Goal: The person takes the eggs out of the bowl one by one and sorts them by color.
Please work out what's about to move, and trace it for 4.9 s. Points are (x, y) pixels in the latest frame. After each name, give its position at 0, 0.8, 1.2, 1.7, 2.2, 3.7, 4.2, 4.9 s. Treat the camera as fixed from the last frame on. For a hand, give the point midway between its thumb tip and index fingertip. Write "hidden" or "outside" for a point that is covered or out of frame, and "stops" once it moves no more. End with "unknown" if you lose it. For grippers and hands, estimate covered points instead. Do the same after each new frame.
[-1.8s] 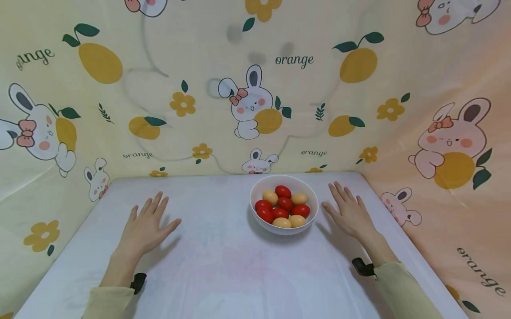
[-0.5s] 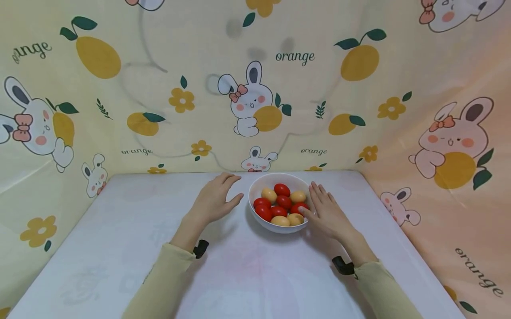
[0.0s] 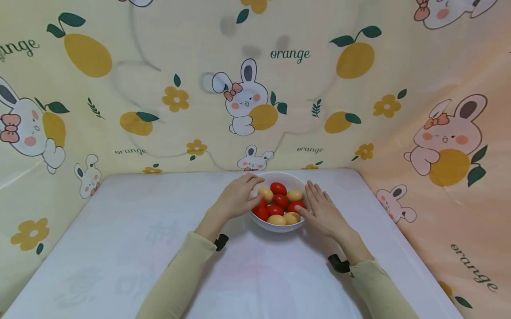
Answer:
red egg: (280, 201) (280, 201) (282, 202) (282, 201) (282, 198) (236, 183) (204, 187) (170, 198)
left hand: (268, 189) (287, 198) (290, 202) (289, 202) (290, 198) (245, 182) (214, 187) (179, 198)

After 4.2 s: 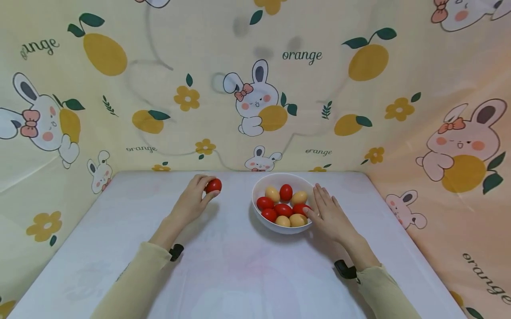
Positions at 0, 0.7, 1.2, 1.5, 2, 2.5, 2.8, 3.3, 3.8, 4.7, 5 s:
red egg: (213, 186) (179, 196) (169, 201) stops
left hand: (222, 186) (187, 196) (179, 201) (178, 201) (177, 201) (180, 195) (190, 189) (219, 181) (254, 182) (289, 189) (290, 191)

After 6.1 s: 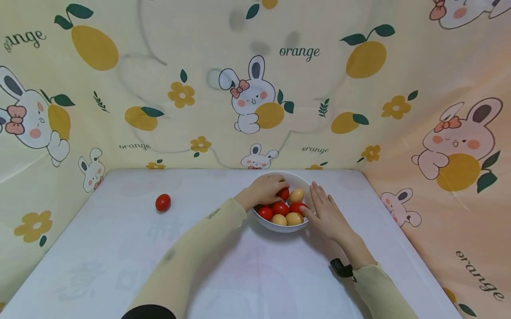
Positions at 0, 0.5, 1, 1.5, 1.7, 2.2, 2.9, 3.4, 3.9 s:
red egg: (283, 192) (283, 189) (282, 186) (276, 182) (269, 180) (243, 181) (202, 188) (183, 193) (179, 200)
left hand: (290, 194) (290, 190) (290, 186) (284, 183) (277, 181) (252, 182) (210, 188) (192, 193) (188, 200)

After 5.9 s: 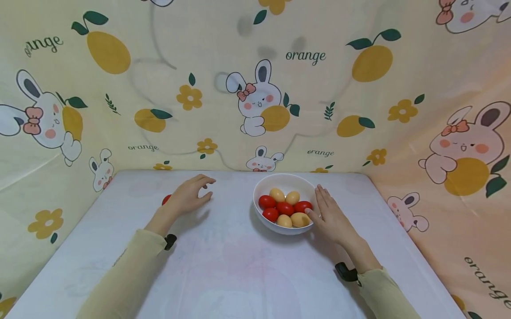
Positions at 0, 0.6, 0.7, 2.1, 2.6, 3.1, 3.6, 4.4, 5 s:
red egg: (303, 207) (303, 207) (303, 207) (303, 207) (302, 207) (300, 206) (299, 203) (294, 195) (274, 188)
left hand: (218, 187) (253, 186) (259, 186) (309, 203) (309, 207) (307, 206) (307, 203) (301, 195) (280, 189)

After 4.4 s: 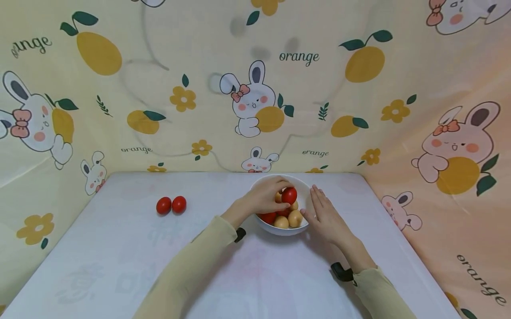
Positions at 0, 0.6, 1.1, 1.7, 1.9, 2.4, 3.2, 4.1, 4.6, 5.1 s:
red egg: (289, 196) (269, 189) (247, 188) (217, 192) (210, 195) (196, 202) stops
left hand: (296, 196) (275, 190) (253, 189) (224, 193) (217, 197) (203, 202) (199, 202) (211, 194) (235, 190) (260, 190)

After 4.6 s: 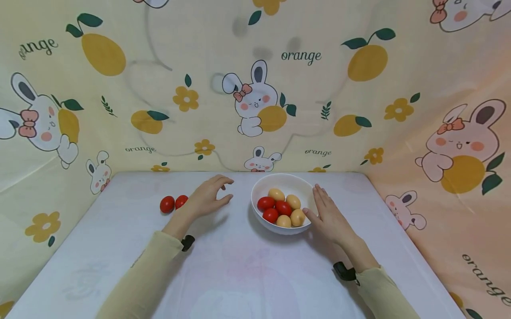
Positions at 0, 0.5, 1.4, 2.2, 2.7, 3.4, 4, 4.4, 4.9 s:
red egg: (265, 204) (265, 204) (265, 204) (269, 203) (270, 202) (271, 197) (263, 188) (252, 183) (235, 187)
left hand: (238, 190) (262, 189) (276, 199) (276, 205) (276, 204) (279, 200) (271, 190) (259, 183) (242, 186)

